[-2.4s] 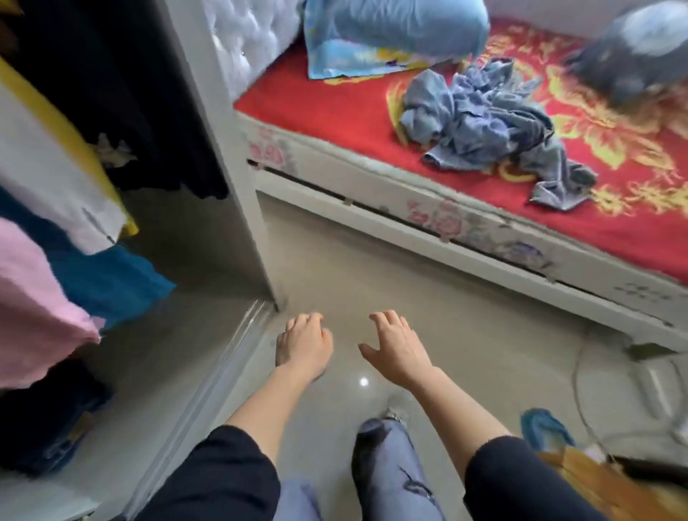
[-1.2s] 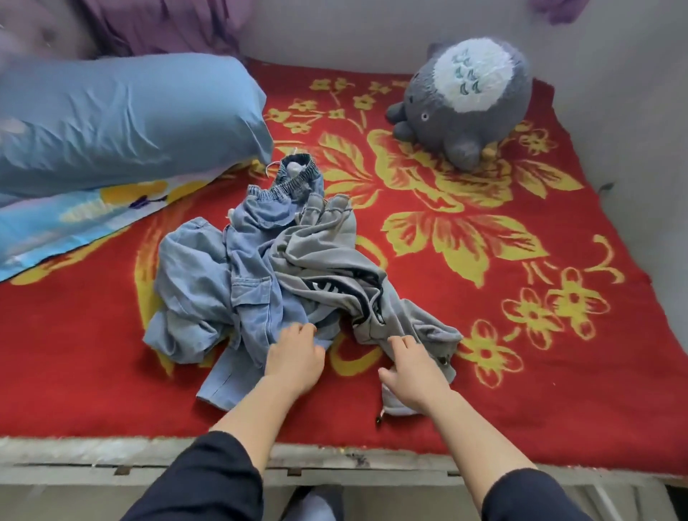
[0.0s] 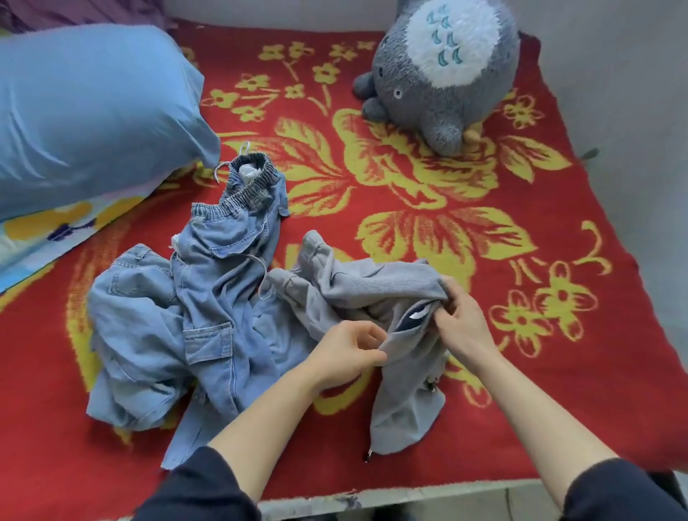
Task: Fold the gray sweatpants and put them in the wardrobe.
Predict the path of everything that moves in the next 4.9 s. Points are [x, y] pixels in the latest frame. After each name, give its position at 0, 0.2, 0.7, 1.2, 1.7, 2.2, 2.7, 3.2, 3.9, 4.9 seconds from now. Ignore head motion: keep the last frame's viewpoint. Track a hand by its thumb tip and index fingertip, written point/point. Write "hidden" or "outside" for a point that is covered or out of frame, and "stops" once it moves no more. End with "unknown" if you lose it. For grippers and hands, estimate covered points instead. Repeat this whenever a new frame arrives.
gray sweatpants: [387, 312] [429, 305] [550, 264] [483, 235] [467, 298] [522, 241] [489, 280] [479, 330] [467, 330] [474, 331]
left hand: [382, 357]/[388, 352] [376, 336]/[365, 286] [521, 292]/[524, 295] [471, 291]/[472, 294] [410, 333]/[398, 349] [483, 222]/[471, 233] [431, 333]/[427, 339] [428, 453]/[421, 447] [408, 488]/[407, 480] [412, 272]/[403, 276]
right hand: [435, 308]/[419, 279] [506, 303]/[492, 276] [670, 173]/[656, 142] [509, 369]/[487, 330] [588, 335]/[576, 352] [609, 236]/[600, 236] [587, 329]/[591, 338] [576, 427]/[593, 439] [573, 466]/[577, 467] [468, 274]/[468, 275]

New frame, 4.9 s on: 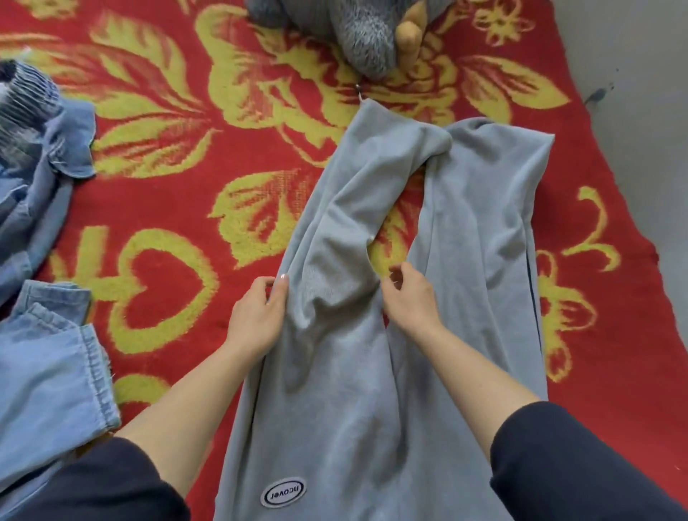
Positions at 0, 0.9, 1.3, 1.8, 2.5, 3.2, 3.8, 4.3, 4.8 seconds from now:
gray sweatpants: [398, 360] [350, 272] [356, 297] [410, 301] [442, 293] [412, 298] [398, 339] [383, 363] [386, 390]
left hand: [283, 274]/[279, 279] [239, 141]/[247, 147] [257, 167]/[247, 139] [370, 210]/[379, 177] [489, 116]/[479, 132] [443, 190]/[420, 147] [435, 279]/[415, 219] [469, 489]/[468, 437] outside
right hand: [385, 274]/[387, 274] [347, 50]/[352, 38] [343, 155]/[350, 137] [518, 148]/[563, 154] [531, 169]/[527, 161] [465, 173]/[500, 149] [481, 237]/[520, 202] [512, 393]/[518, 355] [519, 451]/[533, 405]

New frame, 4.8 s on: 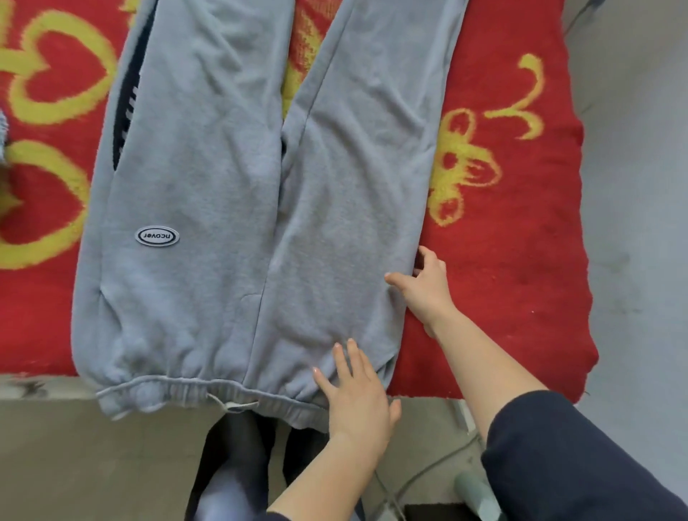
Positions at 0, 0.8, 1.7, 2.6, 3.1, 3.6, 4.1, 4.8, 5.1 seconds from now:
gray sweatpants: [274, 204] [174, 178] [191, 150] [199, 114] [202, 79] [215, 88] [208, 77] [197, 113] [180, 126]
left hand: [392, 391]/[351, 342] [104, 352]/[116, 330] [113, 241]/[92, 244] [153, 100]/[108, 35] [175, 31]/[149, 10] [155, 15]/[147, 16] [169, 29]/[146, 11] [146, 82]/[128, 54] [116, 180]/[102, 163]
right hand: [388, 274]/[417, 246] [187, 129]/[203, 108] [171, 101]/[187, 108] [246, 18]/[255, 33] outside outside outside [222, 96]/[246, 61] [222, 188]/[265, 156]

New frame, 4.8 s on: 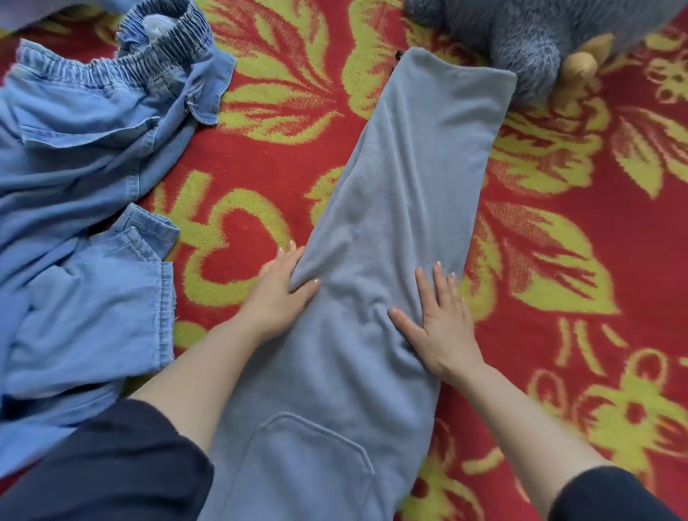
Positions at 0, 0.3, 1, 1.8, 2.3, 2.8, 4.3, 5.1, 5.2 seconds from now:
gray sweatpants: [360, 317] [349, 350] [335, 459] outside outside [399, 350] [395, 337] outside outside
left hand: [318, 280]/[303, 241] [274, 406]/[258, 370] outside outside [304, 420]/[313, 434] [376, 131]/[399, 169] [278, 473]/[307, 421] outside outside
right hand: [394, 309]/[419, 265] [380, 428]/[431, 391] outside outside [502, 516]/[468, 498] [503, 254]/[494, 237] [435, 504]/[423, 453] outside outside

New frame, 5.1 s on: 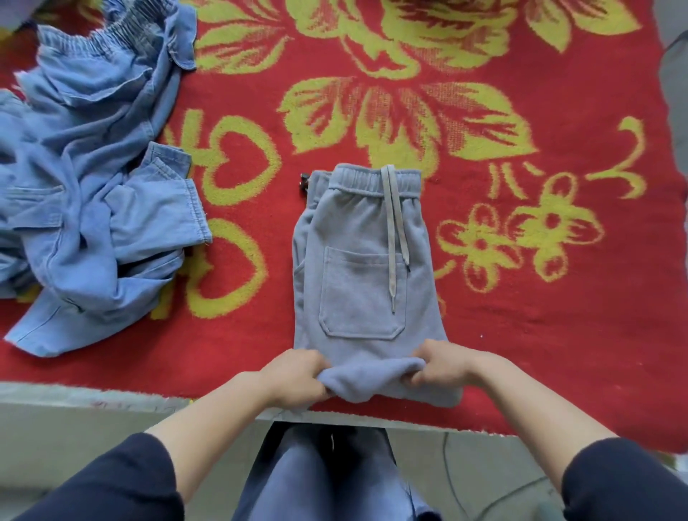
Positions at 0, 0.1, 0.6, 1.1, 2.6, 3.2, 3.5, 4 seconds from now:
gray sweatpants: [368, 290] [370, 315] [374, 262] [368, 252] outside hidden hidden hidden
left hand: [325, 390]/[310, 390] [328, 411]/[314, 408] [337, 233]/[339, 227] [361, 200]/[352, 168] outside/[195, 491] outside outside outside
right hand: [411, 383]/[428, 384] [411, 405]/[424, 404] [414, 229]/[423, 229] [384, 211]/[381, 187] [297, 503]/[272, 448] outside outside outside

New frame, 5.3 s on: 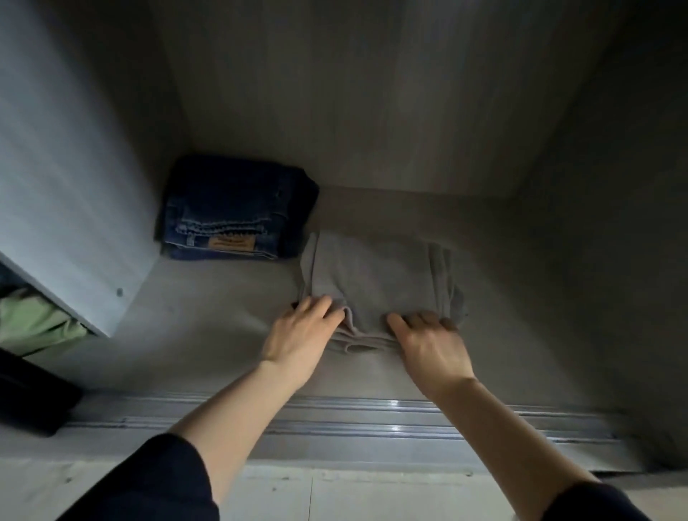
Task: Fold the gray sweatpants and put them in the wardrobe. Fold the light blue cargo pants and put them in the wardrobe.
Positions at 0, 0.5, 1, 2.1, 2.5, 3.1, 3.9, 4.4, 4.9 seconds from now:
gray sweatpants: [376, 288] [364, 226] [354, 204] [354, 204] hidden hidden hidden hidden hidden
left hand: [320, 320]/[342, 295] [318, 266]/[330, 239] [330, 276]/[319, 245] unknown
right hand: [412, 360]/[400, 335] [391, 271]/[384, 253] [375, 279]/[381, 248] unknown

